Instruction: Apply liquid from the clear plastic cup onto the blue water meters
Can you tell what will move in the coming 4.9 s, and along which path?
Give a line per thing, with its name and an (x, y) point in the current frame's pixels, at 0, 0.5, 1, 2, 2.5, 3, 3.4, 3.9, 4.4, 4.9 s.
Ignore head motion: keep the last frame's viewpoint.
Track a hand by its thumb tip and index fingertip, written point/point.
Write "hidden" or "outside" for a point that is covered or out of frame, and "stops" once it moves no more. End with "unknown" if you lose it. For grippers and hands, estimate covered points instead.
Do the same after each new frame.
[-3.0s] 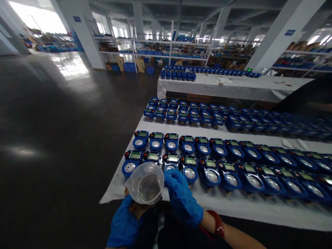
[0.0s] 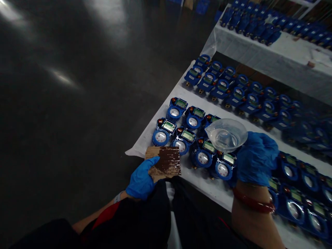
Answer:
clear plastic measuring cup: hidden (220, 131) (215, 130) (206, 128) stops
stained brown cardboard piece: (163, 163) (164, 161) (161, 160) (160, 157) stops
left hand: (161, 175)/(157, 159) (162, 173)/(157, 157) (159, 174)/(155, 157) (159, 170)/(155, 155) (158, 170)/(154, 155) (157, 171)/(153, 155) (158, 169)/(155, 155) (158, 169)/(154, 154) (159, 168)/(155, 154) (161, 168)/(155, 153)

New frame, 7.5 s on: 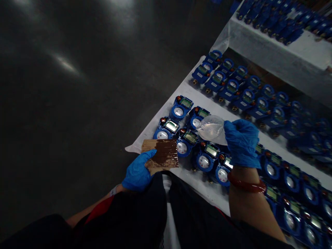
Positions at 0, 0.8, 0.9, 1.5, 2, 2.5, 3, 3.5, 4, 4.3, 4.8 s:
clear plastic measuring cup: (213, 129) (213, 130) (213, 130) (215, 131) (216, 131) (217, 132) (219, 134) stops
right hand: (225, 122)/(228, 130) (226, 123)/(229, 131) (226, 123)/(229, 131) (228, 125)/(231, 132) (229, 125)/(232, 133) (230, 127)/(234, 134) (233, 129)/(237, 136) stops

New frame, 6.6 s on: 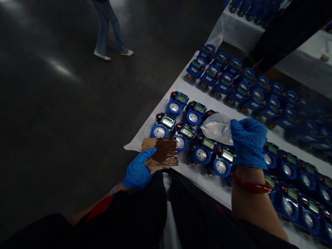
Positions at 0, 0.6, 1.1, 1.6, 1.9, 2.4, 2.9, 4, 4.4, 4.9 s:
clear plastic measuring cup: (218, 129) (219, 130) (218, 132) (218, 134) (217, 136) (216, 136) (214, 136) (207, 131) (205, 129) (203, 126)
stained brown cardboard piece: (160, 154) (160, 155) (160, 155) (161, 155) (161, 156) (161, 156) (160, 156) (156, 156) (154, 155) (152, 154)
left hand: (158, 165)/(155, 150) (158, 167)/(156, 152) (158, 167)/(155, 152) (159, 168)/(155, 153) (158, 169)/(157, 153) (161, 171)/(157, 154) (159, 171)/(156, 153) (155, 170)/(151, 153) (154, 169)/(149, 152) (152, 167)/(148, 151)
right hand: (232, 121)/(235, 129) (233, 124)/(236, 131) (233, 127)/(237, 135) (233, 129)/(236, 137) (232, 131)/(235, 138) (231, 132)/(234, 139) (229, 131)/(232, 138) (221, 124)/(225, 133) (218, 121)/(221, 130) (215, 119)/(219, 126)

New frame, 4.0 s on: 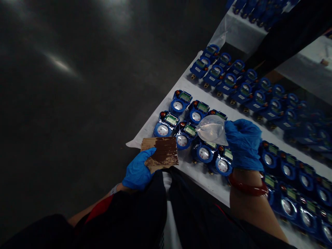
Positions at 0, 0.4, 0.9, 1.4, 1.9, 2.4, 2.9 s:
clear plastic measuring cup: (212, 129) (209, 127) (208, 124) (209, 122) (211, 120) (215, 121) (217, 120)
left hand: (159, 166)/(154, 150) (158, 166)/(152, 149) (156, 164)/(152, 148) (156, 163)/(152, 145) (156, 160)/(151, 145) (160, 159)/(153, 145) (161, 159)/(155, 145)
right hand: (226, 123)/(230, 131) (223, 120)/(225, 128) (220, 117)/(223, 125) (222, 114)/(225, 122) (225, 113)/(228, 121) (229, 115)/(232, 121) (232, 113)/(236, 120)

